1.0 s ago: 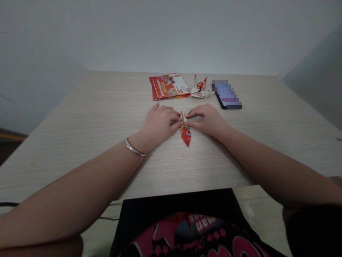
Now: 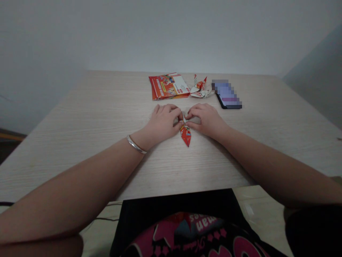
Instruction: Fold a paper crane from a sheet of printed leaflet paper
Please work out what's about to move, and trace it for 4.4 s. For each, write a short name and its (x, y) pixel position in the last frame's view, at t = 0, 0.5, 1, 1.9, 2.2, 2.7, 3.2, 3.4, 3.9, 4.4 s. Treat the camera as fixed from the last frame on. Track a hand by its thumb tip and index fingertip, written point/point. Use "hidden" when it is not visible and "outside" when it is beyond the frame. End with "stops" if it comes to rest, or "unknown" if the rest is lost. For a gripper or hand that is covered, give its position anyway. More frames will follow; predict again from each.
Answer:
red and white folded leaflet paper: (185, 129) (185, 129) (185, 121) (186, 122) (186, 123) (186, 123) (187, 121) stops

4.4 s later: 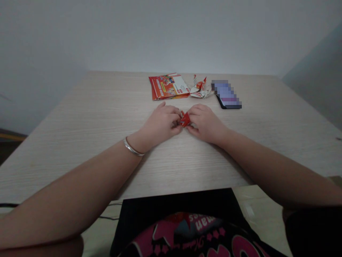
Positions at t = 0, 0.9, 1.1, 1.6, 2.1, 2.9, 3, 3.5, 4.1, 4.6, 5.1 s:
left hand: (180, 127)/(179, 126) (180, 122)/(176, 126) (180, 122)/(176, 125) (179, 123)/(180, 118) (179, 123)/(179, 122) (181, 124)/(182, 122) (181, 124)/(180, 122) (183, 124)/(182, 122) (181, 124)/(179, 114) (183, 121)/(185, 105) (182, 122)/(180, 123)

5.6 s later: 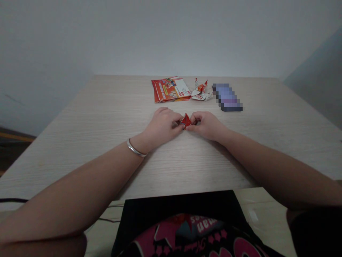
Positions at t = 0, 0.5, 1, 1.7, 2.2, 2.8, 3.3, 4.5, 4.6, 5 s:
red and white folded leaflet paper: (185, 122) (183, 121) (181, 114) (182, 113) (180, 115) (182, 116) (183, 114) (180, 118) stops
left hand: (182, 126)/(181, 127) (184, 130)/(184, 130) (181, 123)/(181, 124) (182, 122)/(178, 125) (179, 119)/(178, 119) (178, 119)/(182, 115) (179, 116)/(179, 120) (180, 111)/(178, 118) (179, 110)/(177, 119) (181, 112)/(179, 117)
right hand: (186, 129)/(190, 129) (185, 131)/(188, 127) (181, 124)/(189, 118) (180, 127)/(183, 120) (182, 120)/(184, 120) (182, 121)/(185, 120) (181, 122)/(185, 115) (180, 120)/(185, 118) stops

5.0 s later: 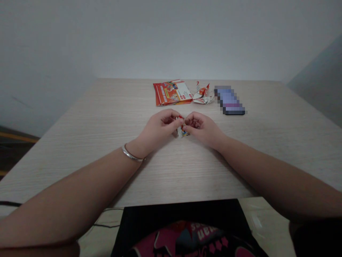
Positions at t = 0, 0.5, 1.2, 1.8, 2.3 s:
red and white folded leaflet paper: (182, 128) (183, 119) (183, 121) (182, 125) (183, 130)
left hand: (182, 121)/(179, 125) (186, 127)/(180, 124) (182, 126)/(185, 114) (185, 126)/(181, 121) (186, 130)/(179, 131)

